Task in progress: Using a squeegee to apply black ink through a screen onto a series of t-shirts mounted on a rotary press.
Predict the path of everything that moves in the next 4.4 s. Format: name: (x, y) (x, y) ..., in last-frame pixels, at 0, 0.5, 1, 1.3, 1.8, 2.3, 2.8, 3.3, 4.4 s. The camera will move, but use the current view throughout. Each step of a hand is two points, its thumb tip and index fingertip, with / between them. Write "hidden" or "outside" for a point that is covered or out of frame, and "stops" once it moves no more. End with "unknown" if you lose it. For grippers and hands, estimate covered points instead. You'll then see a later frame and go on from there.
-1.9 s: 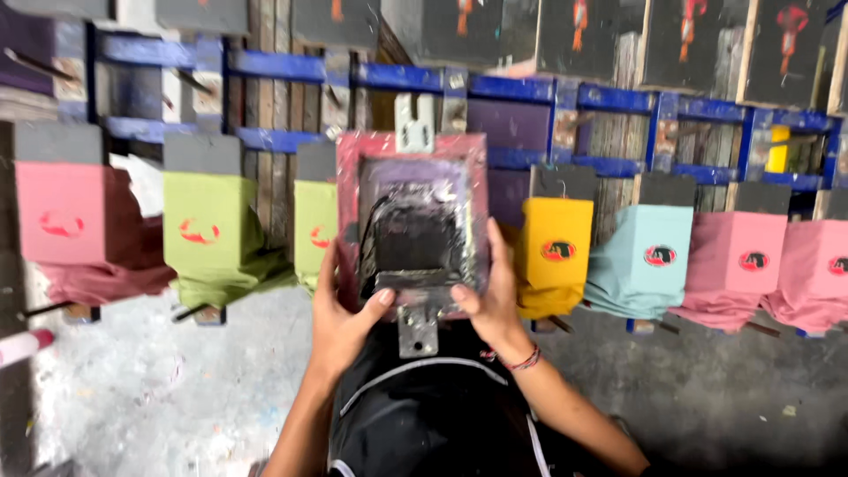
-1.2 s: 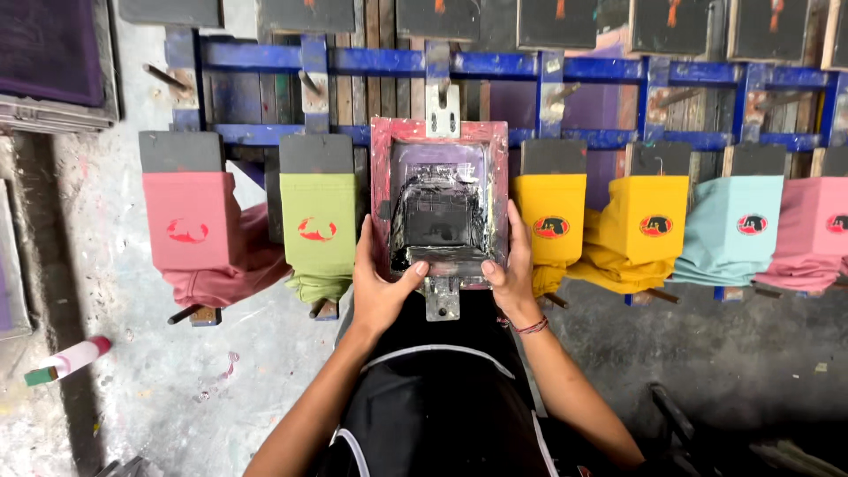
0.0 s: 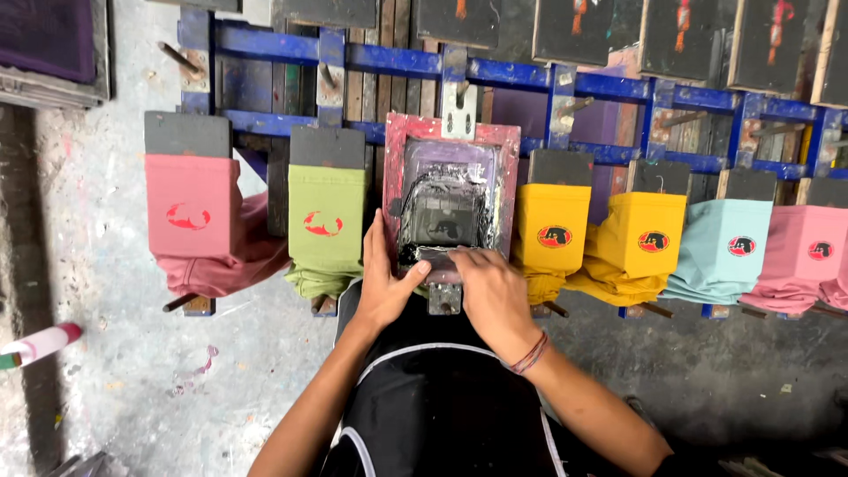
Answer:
red-framed printing screen: (449, 201) (450, 201) (455, 197) (387, 206) (305, 201) (315, 186) stops
ink-stained squeegee: (443, 262) (454, 257) (457, 258) (383, 265) (256, 254) (272, 243) (272, 243) (273, 218) (270, 248)
left hand: (431, 262)/(376, 207) (439, 277)/(377, 205) (437, 273)/(373, 210) (374, 277)/(311, 222) (278, 257)/(237, 210) (289, 257)/(240, 198) (300, 267)/(246, 203) (288, 259)/(247, 200) (293, 270)/(237, 203)
right hand: (473, 268)/(452, 252) (465, 278)/(450, 244) (489, 264)/(516, 199) (437, 262)/(470, 197) (340, 239)/(392, 199) (362, 243)/(408, 190) (357, 260)/(403, 196) (341, 242)/(325, 225) (352, 267)/(406, 200)

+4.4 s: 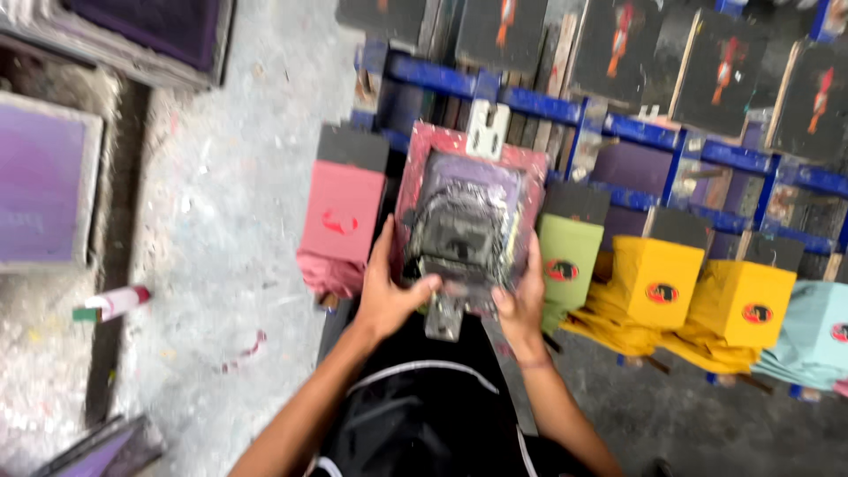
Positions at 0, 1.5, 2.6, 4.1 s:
red-framed printing screen: (468, 219) (342, 196) (335, 196) (331, 201)
ink-stained squeegee: (457, 274) (288, 238) (288, 238) (305, 229)
left hand: (441, 291)/(390, 219) (310, 253)/(275, 195) (309, 275)/(272, 194) (283, 243)/(267, 202)
right hand: (491, 296)/(535, 238) (322, 283)/(339, 223) (326, 294)/(359, 219) (362, 257)/(350, 244)

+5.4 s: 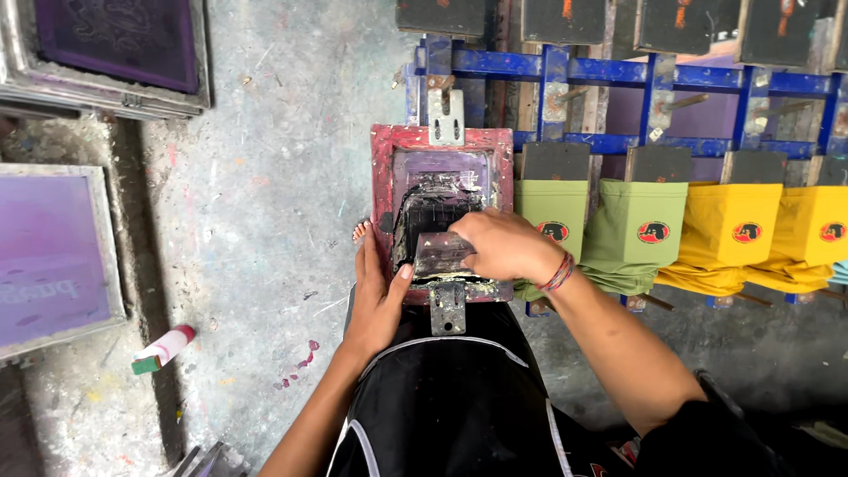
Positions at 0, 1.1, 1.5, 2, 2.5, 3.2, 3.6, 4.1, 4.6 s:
ink-stained squeegee: (448, 253) (447, 240) (445, 210) (447, 281) (448, 263) (446, 285) (448, 265) (451, 248) (449, 213)
right hand: (463, 264)/(468, 258) (469, 246)/(464, 238) (468, 221)/(464, 211) (474, 294)/(450, 269) (473, 281)/(450, 252) (472, 304)/(450, 277) (481, 277)/(457, 256) (479, 258)/(461, 245) (476, 222)/(461, 208)

